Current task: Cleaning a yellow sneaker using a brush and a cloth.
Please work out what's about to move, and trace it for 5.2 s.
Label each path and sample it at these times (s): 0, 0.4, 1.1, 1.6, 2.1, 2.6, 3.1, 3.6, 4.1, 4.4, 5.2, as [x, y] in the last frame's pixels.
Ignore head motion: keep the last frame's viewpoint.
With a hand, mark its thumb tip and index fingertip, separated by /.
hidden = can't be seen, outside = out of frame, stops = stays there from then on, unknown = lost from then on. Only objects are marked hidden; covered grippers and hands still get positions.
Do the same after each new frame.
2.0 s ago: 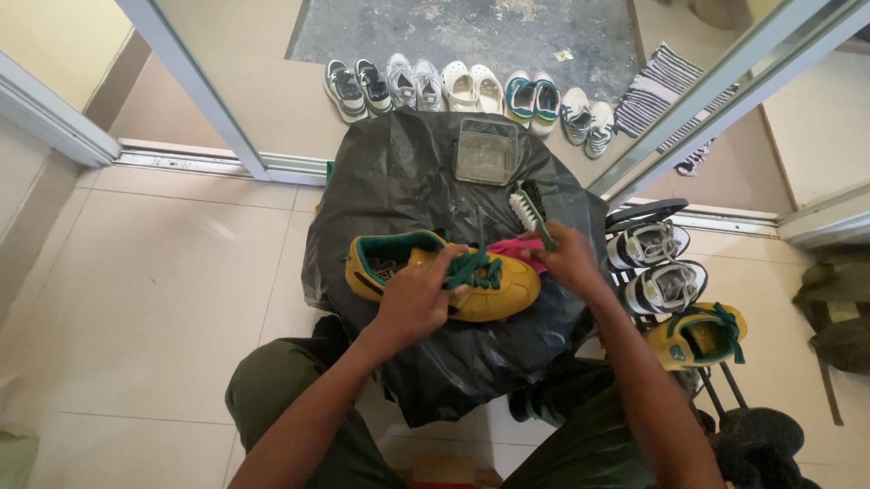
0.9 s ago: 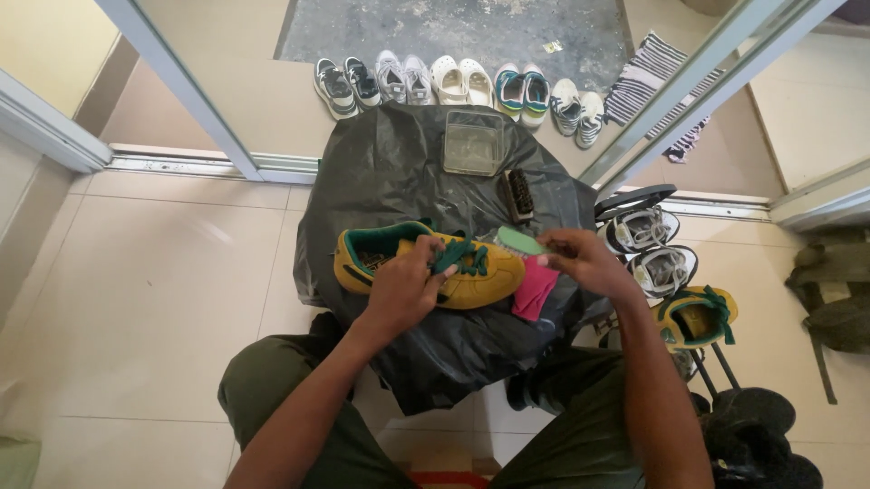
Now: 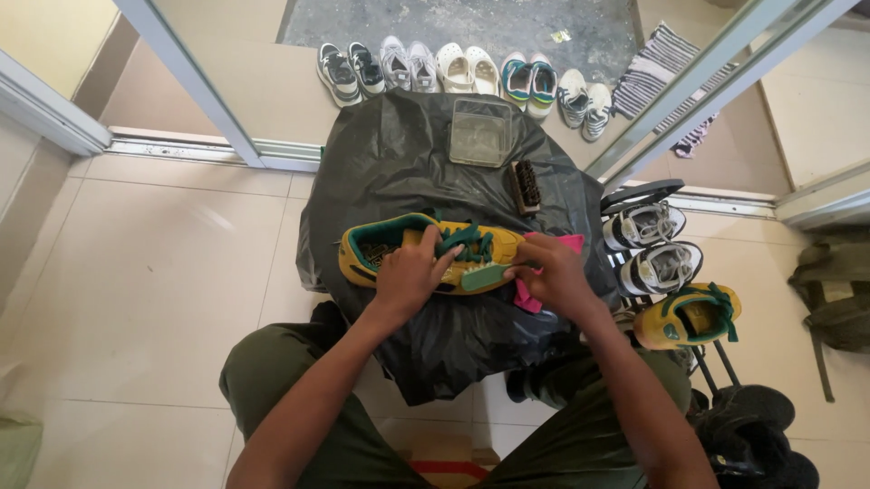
yellow sneaker with green laces: [438, 258] [439, 257] [436, 258] [436, 246] [439, 239] [440, 232] [438, 225] [435, 225] [438, 225] [434, 224] [445, 234]
green brush with white bristles: [492, 276] [479, 285] [489, 280] [496, 266] [534, 237] [496, 251] [485, 253] [507, 237] [536, 225] stops
left hand: [458, 253]/[435, 247] [459, 252]/[437, 248] [459, 251]/[438, 248] [447, 228]/[426, 228] [440, 213]/[420, 221] [445, 207]/[423, 217] [446, 205]/[422, 210] [445, 201]/[421, 207] [443, 202]/[420, 209] [443, 203]/[418, 211] [463, 219]/[439, 220]
right hand: [506, 271]/[515, 267] [495, 275]/[502, 276] [501, 270]/[513, 275] [505, 261]/[522, 257] [546, 230]/[560, 233] [516, 240]/[520, 244] [497, 242]/[513, 246] [520, 227]/[531, 232] [551, 215]/[565, 222] [547, 216]/[557, 220] [552, 212]/[569, 219]

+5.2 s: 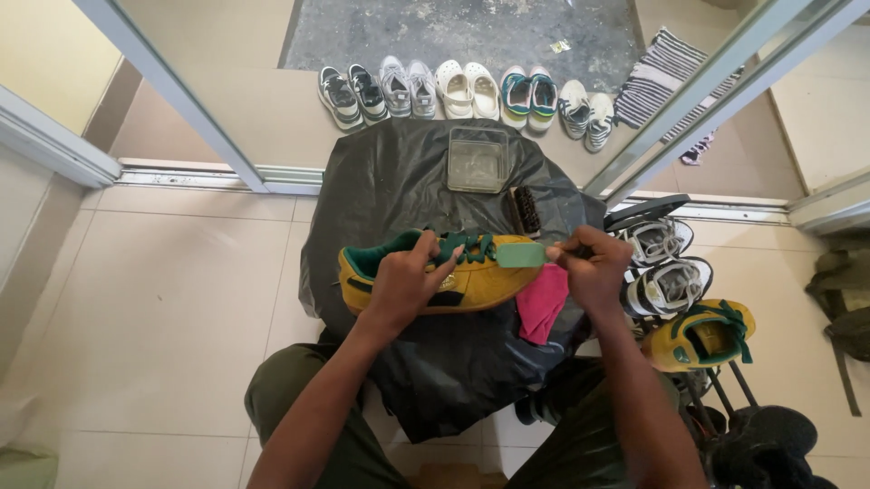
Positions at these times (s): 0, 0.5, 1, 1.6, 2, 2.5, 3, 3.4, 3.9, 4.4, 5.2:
green brush with white bristles: [529, 255] [492, 282] [471, 310] [547, 263] [552, 260] [508, 292] [506, 294] [505, 303] [563, 260] [522, 290] [523, 294]
left hand: [459, 257]/[435, 259] [461, 261]/[438, 262] [455, 258]/[433, 264] [439, 249]/[414, 258] [437, 246]/[415, 260] [432, 246]/[403, 263] [428, 241]/[400, 262] [427, 246]/[398, 263] [421, 248]/[393, 261] [428, 252]/[399, 262] [416, 249]/[385, 262]
right hand: [549, 246]/[566, 253] [508, 269]/[517, 277] [482, 294]/[502, 304] [561, 253]/[583, 260] [569, 249]/[579, 262] [539, 283]/[534, 286] [535, 287]/[532, 288] [519, 286]/[533, 292] [577, 247]/[593, 259] [550, 273]/[550, 285] [532, 275]/[553, 280]

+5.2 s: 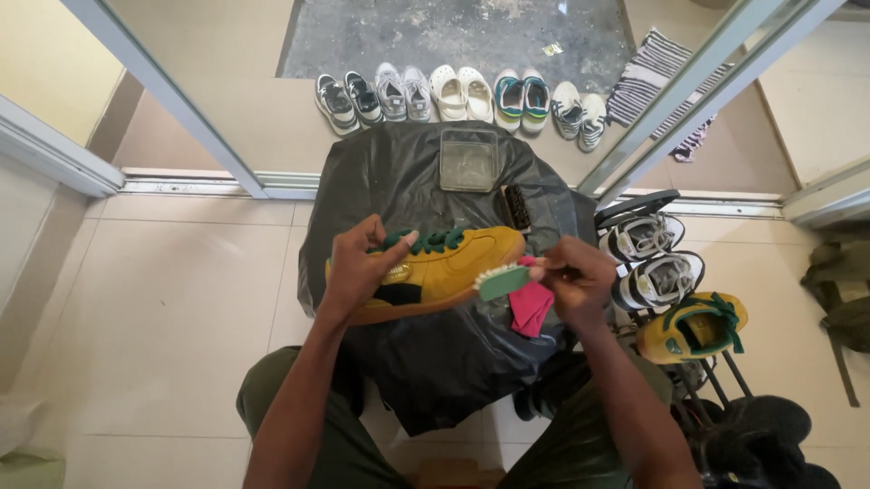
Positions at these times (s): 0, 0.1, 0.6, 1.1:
green brush with white bristles: [513, 280] [521, 269] [554, 243] [521, 270]
right hand: [521, 261]/[541, 266] [541, 251]/[553, 262] [574, 236]/[592, 248] [553, 257]/[551, 262]

